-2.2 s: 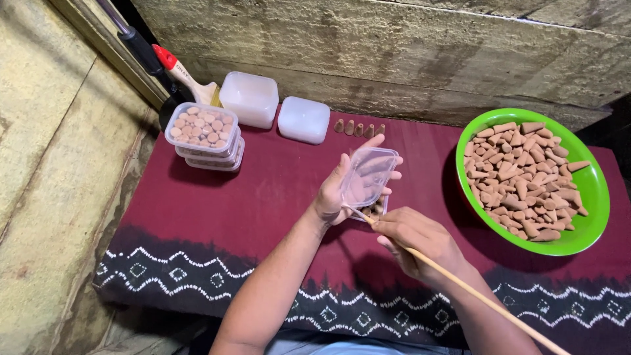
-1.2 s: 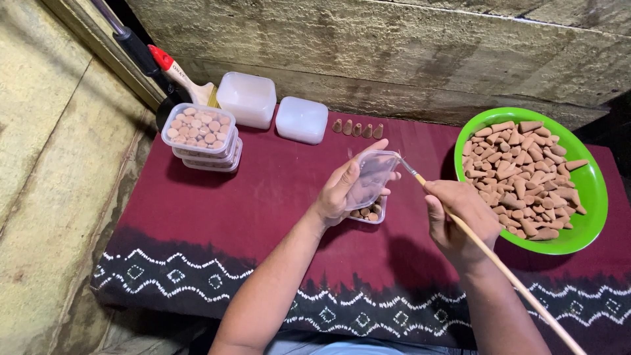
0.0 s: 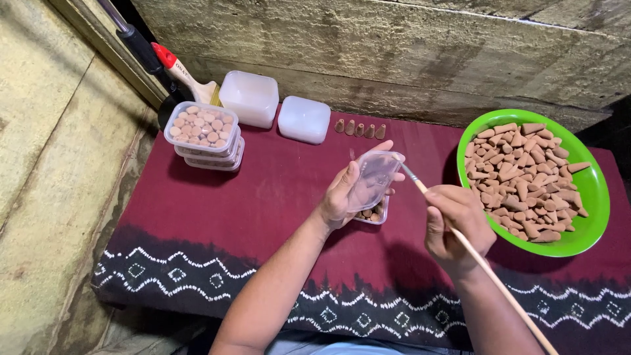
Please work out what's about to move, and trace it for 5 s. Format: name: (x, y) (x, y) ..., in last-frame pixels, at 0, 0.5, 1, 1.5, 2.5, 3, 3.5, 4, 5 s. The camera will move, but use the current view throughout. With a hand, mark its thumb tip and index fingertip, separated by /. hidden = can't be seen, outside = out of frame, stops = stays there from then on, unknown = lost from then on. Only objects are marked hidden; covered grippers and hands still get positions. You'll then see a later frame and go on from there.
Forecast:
clear plastic lid: (373, 180) (372, 181) (364, 174) (363, 173) (364, 190) (368, 189) (360, 178) stops
long thin wooden paintbrush: (466, 245) (478, 255) (455, 270) (484, 257) (442, 226) (418, 220) (474, 228) (466, 229) (446, 260)
left hand: (354, 162)/(388, 143) (358, 162)/(392, 147) (347, 158)/(378, 138) (341, 157)/(375, 137) (363, 169)/(391, 143) (362, 186)/(388, 147) (351, 167)/(371, 131) (346, 166)/(375, 133) (353, 175)/(379, 137)
right hand: (426, 206)/(425, 197) (406, 212)/(398, 206) (396, 227)/(389, 225) (409, 214)/(400, 213) (415, 204)/(399, 195) (397, 192)/(393, 164) (416, 189)/(411, 178) (393, 202)/(387, 196) (402, 207)/(400, 198)

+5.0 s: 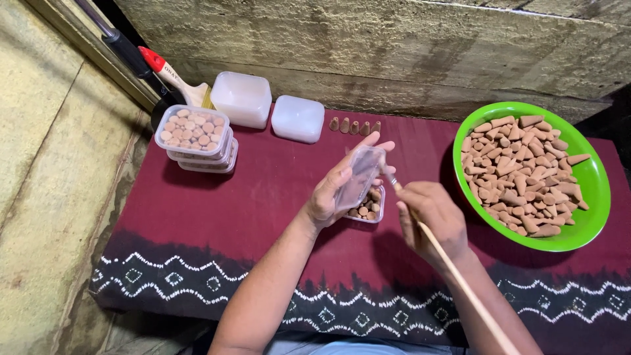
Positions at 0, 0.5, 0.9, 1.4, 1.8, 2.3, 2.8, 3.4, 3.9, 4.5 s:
long thin wooden paintbrush: (444, 256) (475, 256) (466, 255) (453, 258) (450, 266) (446, 267) (457, 253) (449, 278) (469, 252) (486, 244)
left hand: (348, 173)/(374, 133) (340, 168)/(375, 135) (340, 166)/(376, 134) (343, 169)/(379, 139) (342, 166)/(379, 138) (338, 162)/(377, 135) (341, 165)/(380, 138) (339, 163)/(377, 136) (348, 169)/(387, 143) (354, 172)/(392, 146)
right hand: (399, 204)/(396, 195) (408, 210)/(399, 202) (409, 212)/(401, 203) (402, 214)/(393, 206) (387, 226)/(377, 218) (391, 229)/(377, 227) (407, 209)/(399, 195) (380, 239)/(368, 233) (409, 207)/(399, 194) (421, 207)/(408, 197)

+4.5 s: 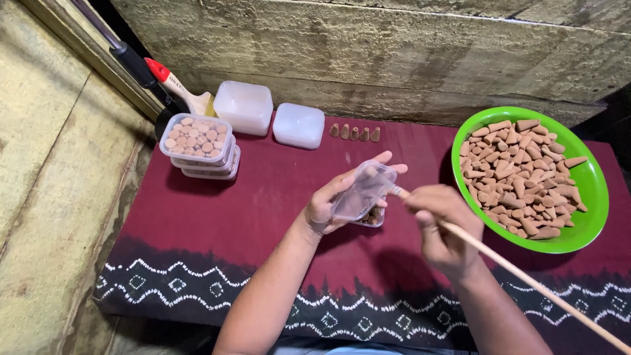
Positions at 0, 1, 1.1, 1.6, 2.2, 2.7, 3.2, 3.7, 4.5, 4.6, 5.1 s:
clear plastic lid: (363, 191) (359, 186) (358, 186) (357, 186) (334, 170) (316, 166) (353, 175) (384, 171) (351, 200) stops
long thin wooden paintbrush: (481, 248) (482, 229) (479, 247) (476, 250) (416, 190) (391, 165) (384, 153) stops
clear plastic tub of incense cones: (369, 216) (369, 216) (369, 216) (369, 216) (369, 216) (369, 216) (369, 216) (369, 216) (353, 205) (354, 204) (350, 197)
left hand: (352, 178)/(389, 152) (347, 179)/(381, 145) (346, 179)/(378, 145) (344, 177)/(375, 144) (318, 160)/(341, 129) (298, 156)/(312, 126) (347, 172)/(350, 136) (361, 178)/(372, 157) (334, 180)/(338, 176) (333, 180)/(340, 177) (330, 179)/(346, 175)
right hand: (417, 213)/(405, 203) (387, 218)/(379, 221) (393, 218)/(384, 216) (389, 227)/(381, 224) (409, 196)/(415, 200) (416, 180)/(417, 178) (379, 191)/(378, 165) (390, 190)/(421, 148) (374, 196)/(365, 181) (376, 196)/(366, 182) (375, 193)/(364, 176)

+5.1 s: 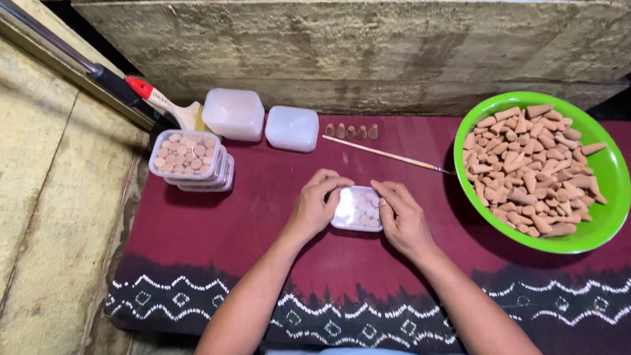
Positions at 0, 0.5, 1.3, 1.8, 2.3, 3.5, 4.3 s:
clear plastic lid: (357, 207) (360, 213) (364, 212) (376, 212) (384, 199) (382, 222) (381, 223)
clear plastic tub of incense cones: (357, 210) (360, 216) (365, 218) (378, 218) (387, 202) (384, 214) (382, 217)
left hand: (335, 189)/(352, 184) (346, 214)/(355, 183) (367, 231)/(366, 179) (367, 240)/(371, 184) (383, 218)/(370, 165) (374, 213)/(372, 201) (361, 209)/(370, 205)
right hand: (384, 201)/(371, 184) (373, 218)/(374, 189) (365, 237)/(369, 188) (394, 227)/(410, 170) (392, 207)/(404, 170) (374, 212)/(392, 196) (394, 204)/(385, 192)

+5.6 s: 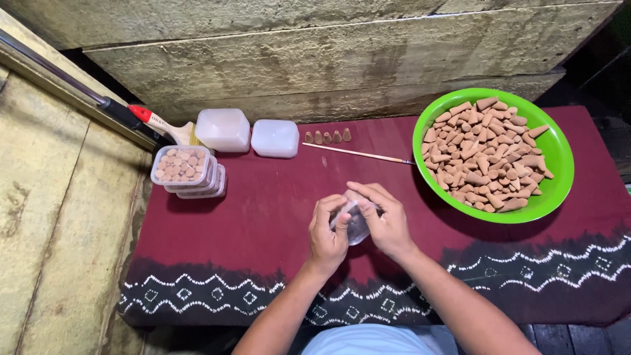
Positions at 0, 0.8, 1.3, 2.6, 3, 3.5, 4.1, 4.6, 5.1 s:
clear plastic lid: (353, 223) (355, 224) (351, 221) (353, 218) (353, 220) (352, 215) (352, 214) (319, 190) (300, 185)
long thin wooden paintbrush: (359, 154) (359, 154) (359, 154) (359, 154) (359, 154) (359, 154) (359, 154) (359, 154) (370, 177)
clear plastic tub of incense cones: (353, 217) (355, 216) (350, 213) (352, 212) (352, 214) (352, 210) (352, 214) (331, 190) (318, 184)
left hand: (346, 215)/(344, 201) (332, 209)/(342, 197) (329, 208)/(336, 201) (322, 205)/(337, 197) (326, 207)/(338, 202) (336, 205)/(338, 200) (325, 193)/(335, 189) (335, 191)/(316, 151) (304, 165)/(318, 158)
right hand: (361, 198)/(349, 184) (369, 198)/(356, 187) (370, 194)/(346, 177) (354, 201)/(356, 195) (370, 194)/(361, 189) (379, 188)/(351, 184) (371, 194)/(358, 177) (376, 176)/(374, 161) (390, 179)/(382, 162)

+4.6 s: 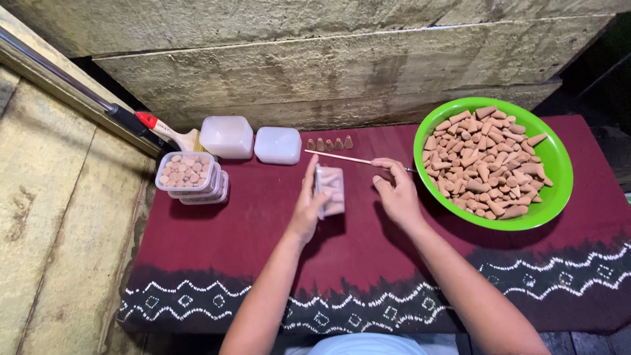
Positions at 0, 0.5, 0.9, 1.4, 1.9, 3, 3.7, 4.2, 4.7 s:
clear plastic lid: (318, 191) (300, 186) (305, 181) (302, 179) (318, 183) (320, 187) (322, 191) (317, 185) (312, 183)
long thin wooden paintbrush: (362, 161) (368, 180) (364, 162) (452, 185) (411, 197) (395, 228) (398, 228) (410, 217) (413, 194)
clear plastic tub of incense cones: (330, 191) (318, 186) (321, 188) (316, 177) (330, 183) (333, 184) (335, 190) (328, 184) (325, 182)
left hand: (334, 192)/(316, 154) (305, 167)/(318, 160) (304, 182)/(318, 155) (296, 163)/(317, 153) (314, 178)/(319, 152) (315, 182)/(319, 156) (321, 189)/(327, 156) (314, 186)/(318, 153) (306, 179)/(312, 150)
right hand: (374, 179)/(371, 165) (387, 184)/(380, 167) (389, 178)/(386, 172) (405, 165)/(397, 166) (357, 183)/(350, 187) (358, 198)/(355, 195) (363, 198)/(359, 194) (362, 192)/(354, 195) (360, 195)/(354, 200)

